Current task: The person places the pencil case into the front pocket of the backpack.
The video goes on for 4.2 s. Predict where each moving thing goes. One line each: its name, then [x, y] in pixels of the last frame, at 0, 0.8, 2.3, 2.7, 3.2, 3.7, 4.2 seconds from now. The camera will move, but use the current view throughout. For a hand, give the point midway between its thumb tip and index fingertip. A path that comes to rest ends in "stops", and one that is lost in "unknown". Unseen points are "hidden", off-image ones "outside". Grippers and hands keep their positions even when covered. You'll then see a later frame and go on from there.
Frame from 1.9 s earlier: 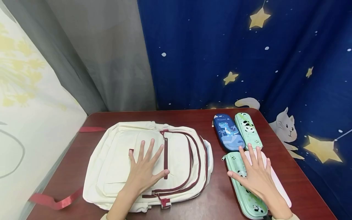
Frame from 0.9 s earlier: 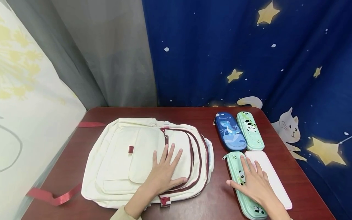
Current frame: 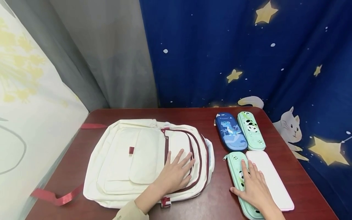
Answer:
mint green panda pencil case: [245, 185] [245, 185] [245, 185] [245, 185] [245, 185] [244, 185] [237, 172]
left hand: [190, 168] [185, 165] [147, 168] [155, 170] [157, 168] [153, 160] [155, 160]
right hand: [235, 175] [234, 175] [235, 176] [236, 183] [237, 186] [237, 190] [235, 181]

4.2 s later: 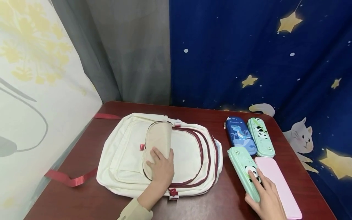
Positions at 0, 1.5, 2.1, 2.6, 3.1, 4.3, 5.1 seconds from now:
mint green panda pencil case: [246, 174] [181, 164] [175, 165] [173, 165] [176, 162] stops
left hand: [167, 154] [160, 145] stops
right hand: [244, 183] [182, 173] [179, 172] [180, 171] [182, 162] [234, 139] [234, 140]

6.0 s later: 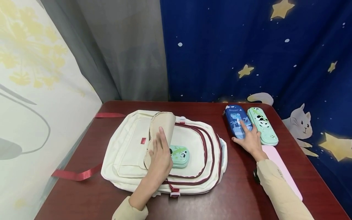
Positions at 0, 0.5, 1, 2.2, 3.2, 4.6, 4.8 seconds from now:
blue dinosaur pencil case: [239, 123] [223, 115] [209, 124] [198, 135] [191, 140] [186, 143] [186, 143]
right hand: [235, 129] [223, 125] [211, 135] [203, 147] [196, 152] [204, 147] [203, 146]

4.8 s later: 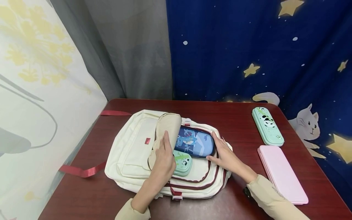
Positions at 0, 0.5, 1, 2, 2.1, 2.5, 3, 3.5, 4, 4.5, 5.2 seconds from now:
blue dinosaur pencil case: [190, 141] [188, 140] [185, 140] [184, 140] [184, 140] [185, 140] [185, 141] [183, 140] [183, 140] [182, 138] [183, 138]
left hand: [165, 143] [165, 142] [165, 142] [168, 147] [168, 147] [169, 150] [170, 151] unknown
right hand: [207, 145] [202, 142] [195, 141] [194, 146] [193, 146] [194, 146] [194, 146] [189, 146] [192, 148] [191, 146] [202, 146]

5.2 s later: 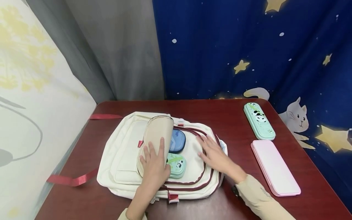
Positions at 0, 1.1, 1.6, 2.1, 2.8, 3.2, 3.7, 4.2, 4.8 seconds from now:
pink pencil case: [276, 167] [273, 165] [266, 157] [227, 137] [205, 139] [197, 144] [194, 145] [192, 144] [187, 142]
left hand: [161, 153] [161, 152] [162, 151] [162, 151] [161, 151] [158, 150] [157, 149] [159, 147] [158, 146]
right hand: [195, 145] [272, 172] [265, 165] [230, 147] [210, 149] [204, 154] [201, 154] [199, 151] [194, 149]

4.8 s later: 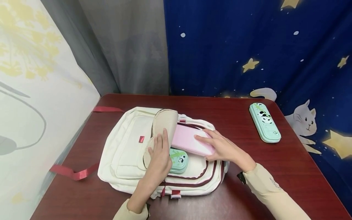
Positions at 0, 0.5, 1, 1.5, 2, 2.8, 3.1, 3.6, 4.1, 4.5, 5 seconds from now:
pink pencil case: [191, 140] [188, 138] [185, 138] [186, 139] [186, 139] [182, 138] stops
left hand: [162, 143] [160, 143] [163, 142] [161, 143] [163, 143] [162, 145] [163, 148] [165, 148] [165, 153] stops
right hand: [198, 148] [195, 145] [184, 143] [190, 141] [197, 141] [185, 138] [189, 138] [186, 142] [185, 141] [214, 124] [255, 120]

